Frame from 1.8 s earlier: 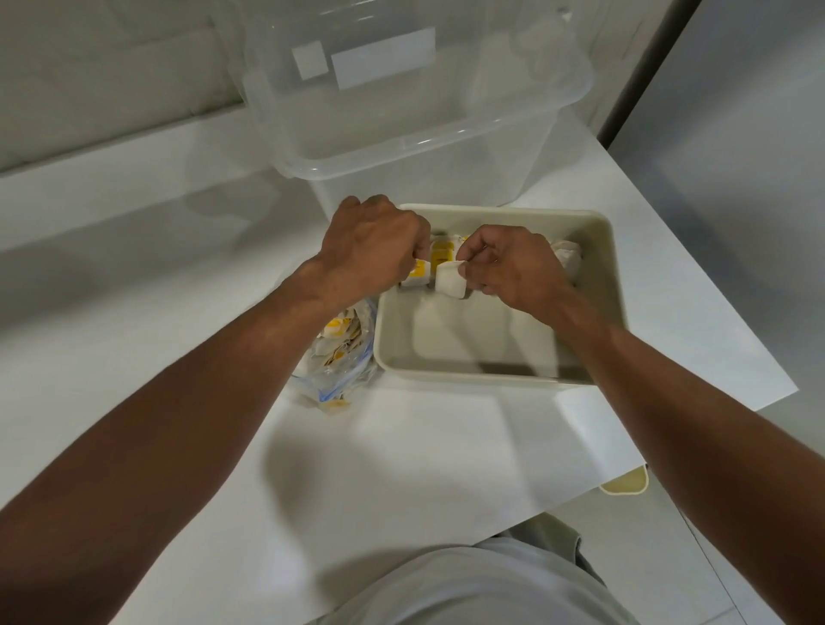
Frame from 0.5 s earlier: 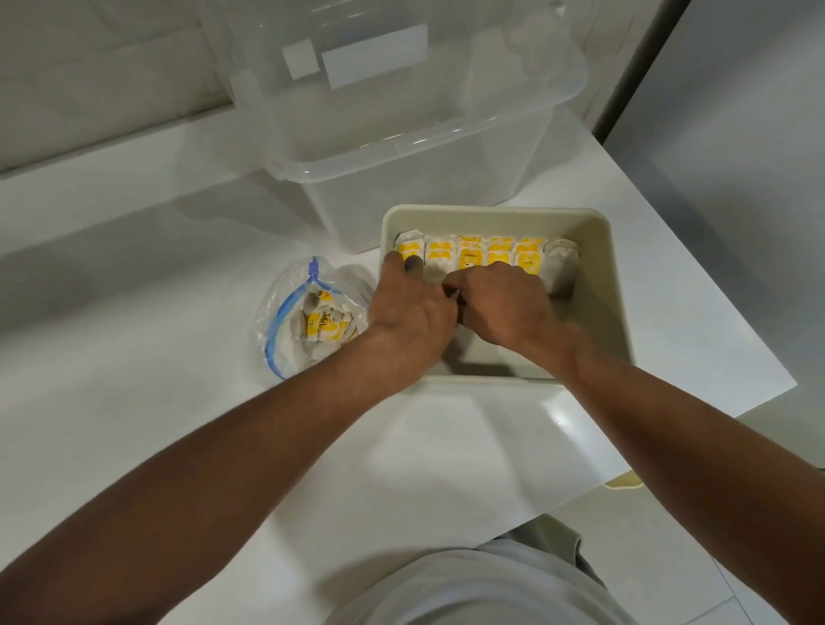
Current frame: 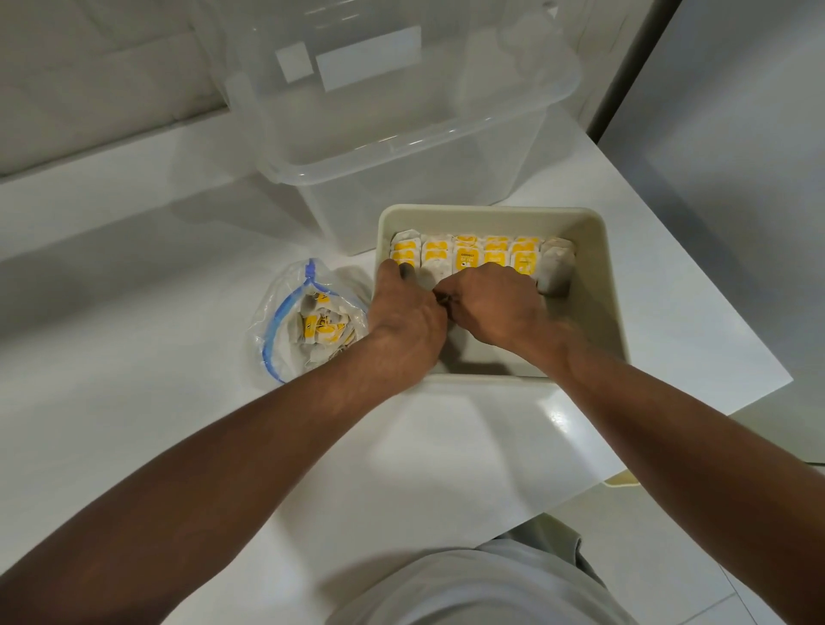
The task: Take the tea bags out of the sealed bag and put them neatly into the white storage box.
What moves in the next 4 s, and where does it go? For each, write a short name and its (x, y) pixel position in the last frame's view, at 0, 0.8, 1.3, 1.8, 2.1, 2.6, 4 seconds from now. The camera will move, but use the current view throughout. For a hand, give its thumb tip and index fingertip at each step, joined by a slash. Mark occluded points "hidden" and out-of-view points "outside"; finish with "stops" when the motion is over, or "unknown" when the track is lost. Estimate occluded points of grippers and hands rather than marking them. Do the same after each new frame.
white tea bag with yellow tag: hidden hidden hidden hidden hidden (309, 352) (349, 338)
left hand: (420, 337)/(419, 316) (424, 298)/(421, 289) (309, 305)/(331, 304) (296, 340)/(307, 334) (314, 362)/(321, 359) (299, 337)/(287, 327) (296, 317)/(299, 321)
right hand: (448, 294)/(429, 291) (431, 293)/(435, 294) (377, 301)/(376, 301) (338, 325)/(334, 322) (338, 344)/(331, 338) (326, 356)/(312, 323) (348, 341)/(342, 314)

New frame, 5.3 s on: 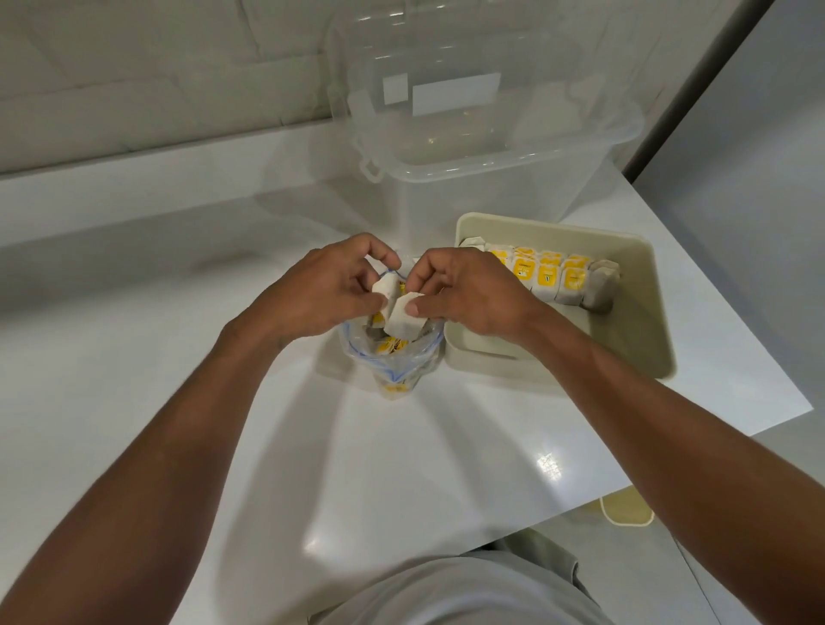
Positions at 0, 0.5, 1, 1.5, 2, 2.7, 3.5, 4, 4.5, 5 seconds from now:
white tea bag with yellow tag: (384, 292) (385, 301) (406, 277) (483, 255) (517, 271) (523, 290) (523, 289) (524, 275) (524, 276) (535, 267)
white tea bag with yellow tag: (406, 317) (409, 317) (430, 300) (506, 276) (549, 280) (549, 295) (550, 289) (549, 283) stops
left hand: (385, 303)/(397, 272) (380, 294)/(395, 289) (401, 270)/(417, 264) (481, 244)/(486, 239) (512, 249)/(521, 249) (521, 271)/(527, 271) (526, 264)/(516, 259) (522, 318)/(518, 305) (512, 313)/(519, 302) (535, 295)/(534, 281)
right hand: (409, 310)/(413, 296) (413, 306)/(417, 294) (431, 292)/(436, 281) (518, 265)/(520, 259) (568, 274)/(562, 268) (561, 284)/(556, 281) (560, 282)/(560, 268) (550, 299)/(538, 299) (547, 298)/(539, 296) (541, 300)/(541, 299)

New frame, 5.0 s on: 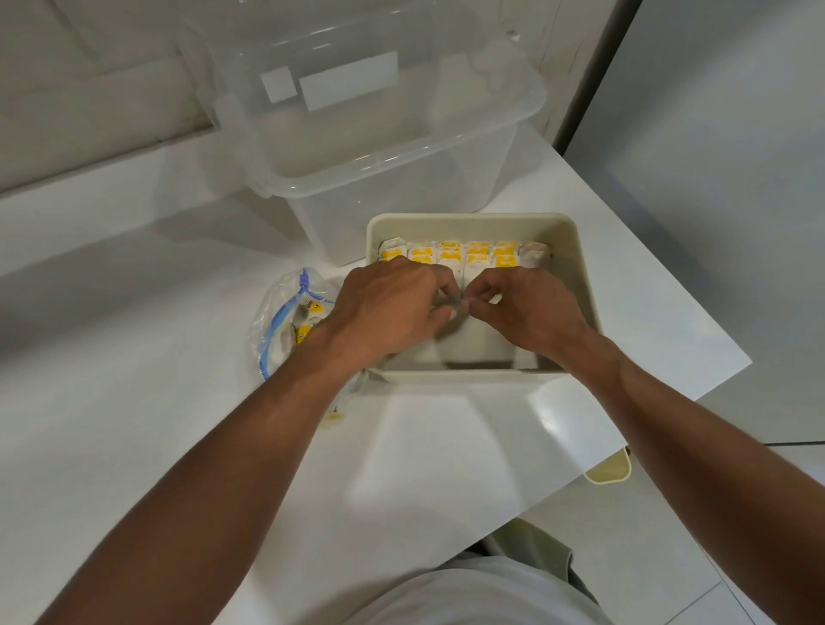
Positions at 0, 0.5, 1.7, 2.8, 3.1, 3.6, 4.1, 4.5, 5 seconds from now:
white tea bag with yellow tag: hidden hidden hidden (304, 321) (302, 309) (293, 315) (291, 318) (281, 300) (279, 300)
white tea bag with yellow tag: hidden hidden hidden (326, 306) (331, 303) (320, 334) (338, 316) (320, 349) (314, 344)
left hand: (455, 299)/(454, 282) (357, 308)/(364, 297) (312, 304)/(302, 305) (291, 317)/(295, 312) (286, 313)/(301, 304) (286, 308)/(292, 303) (308, 313)/(293, 313) (281, 313)/(283, 282) (280, 294)/(294, 293)
right hand: (467, 300)/(469, 297) (386, 319)/(386, 325) (332, 310)/(323, 307) (320, 313)/(334, 302) (333, 312)/(329, 298) (295, 314)/(327, 314) (335, 295)/(323, 282) (318, 334)/(302, 325) (312, 329)/(302, 324)

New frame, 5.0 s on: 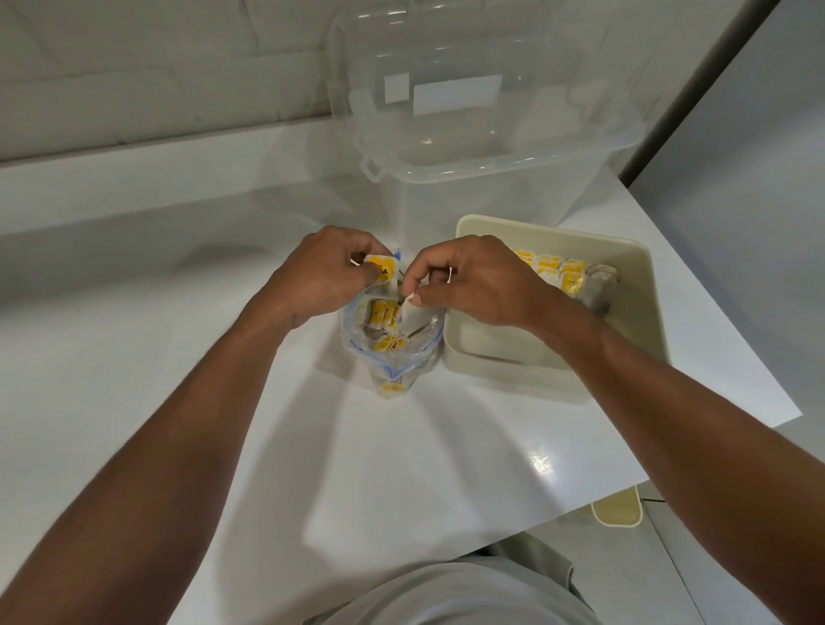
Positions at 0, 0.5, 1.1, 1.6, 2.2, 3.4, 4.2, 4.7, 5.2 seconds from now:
white tea bag with yellow tag: (380, 271) (382, 261) (386, 277) (398, 271) (483, 238) (581, 296) (569, 296) stops
white tea bag with yellow tag: (412, 313) (400, 301) (413, 292) (429, 288) (535, 238) (621, 295) (614, 300) stops
left hand: (382, 266)/(396, 266) (384, 265)/(393, 257) (387, 271)/(398, 266) (402, 264)/(410, 260) (487, 225)/(497, 222) (585, 291)/(587, 284) (563, 286)/(571, 279) (580, 282)/(565, 263) (572, 325)/(563, 310)
right hand: (413, 299)/(406, 293) (407, 306)/(403, 277) (420, 282)/(415, 275) (425, 275)/(437, 272) (532, 216)/(540, 219) (621, 273)/(610, 272) (613, 264)/(634, 274) (614, 268)/(615, 272) (602, 289)/(625, 305)

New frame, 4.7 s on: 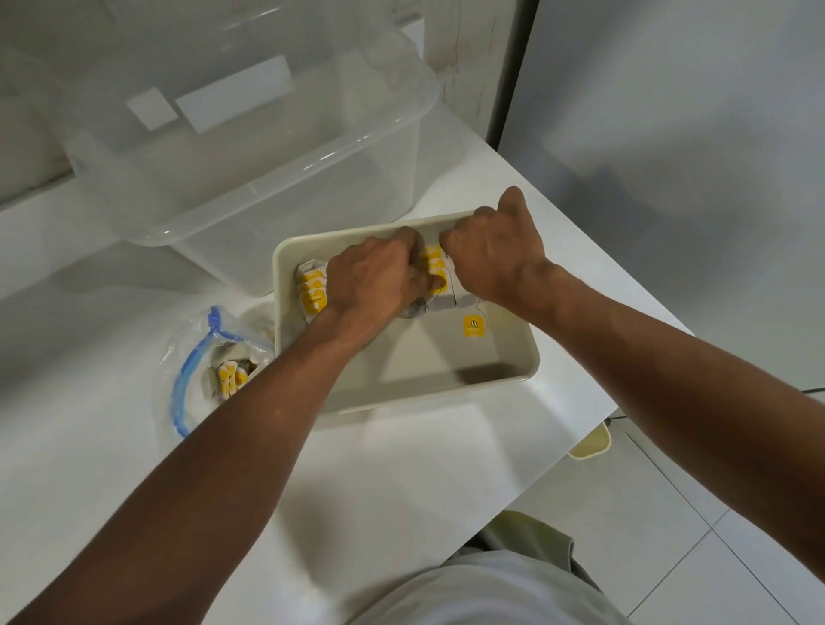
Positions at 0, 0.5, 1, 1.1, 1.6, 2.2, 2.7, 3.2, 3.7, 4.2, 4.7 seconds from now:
white tea bag with yellow tag: hidden hidden hidden hidden hidden hidden (224, 379) (246, 352) (248, 366) (242, 368) (228, 373)
left hand: (434, 277)/(415, 258) (438, 326)/(432, 307) (413, 307)/(408, 293) (402, 305)/(398, 294) (278, 350)/(279, 335) (233, 398)/(222, 387) (211, 383)/(205, 381) (179, 373)/(201, 360) (234, 365)/(236, 360) (204, 364)/(194, 374) (189, 357)/(189, 363)
right hand: (465, 250)/(468, 254) (456, 279)/(480, 293) (421, 274)/(425, 278) (405, 286)/(411, 288) (318, 332)/(320, 329) (238, 378)/(224, 377) (234, 375)/(222, 347) (235, 360)/(226, 346) (252, 373)/(222, 344) (237, 358)/(226, 354) (223, 357)/(217, 347)

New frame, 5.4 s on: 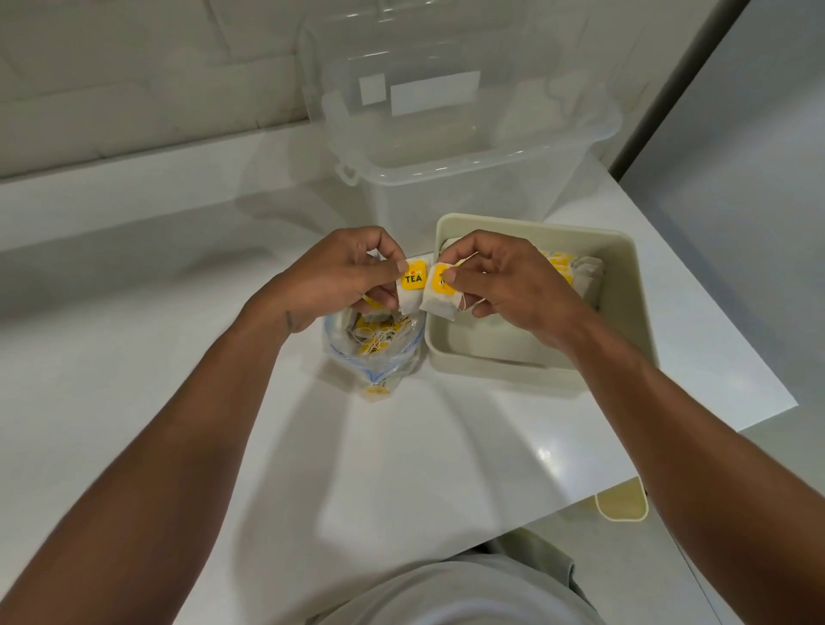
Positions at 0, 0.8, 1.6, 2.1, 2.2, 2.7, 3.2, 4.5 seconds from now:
white tea bag with yellow tag: (443, 290) (498, 316) (483, 293) (477, 289) (477, 291) (478, 280) stops
white tea bag with yellow tag: (412, 283) (470, 308) (464, 295) hidden hidden hidden hidden hidden
left hand: (408, 264)/(402, 270) (467, 280)/(470, 280) (451, 256)/(451, 255) (450, 266)/(447, 251) (448, 264)/(451, 254) (466, 324)/(469, 309) (466, 325)/(465, 305) (474, 287)/(474, 279)
right hand: (443, 273)/(442, 266) (501, 310)/(498, 305) (485, 282)/(484, 277) (489, 275)/(486, 269) (493, 276)/(493, 269) (497, 294)/(491, 286) (496, 295)/(493, 286) (477, 303)/(485, 305)

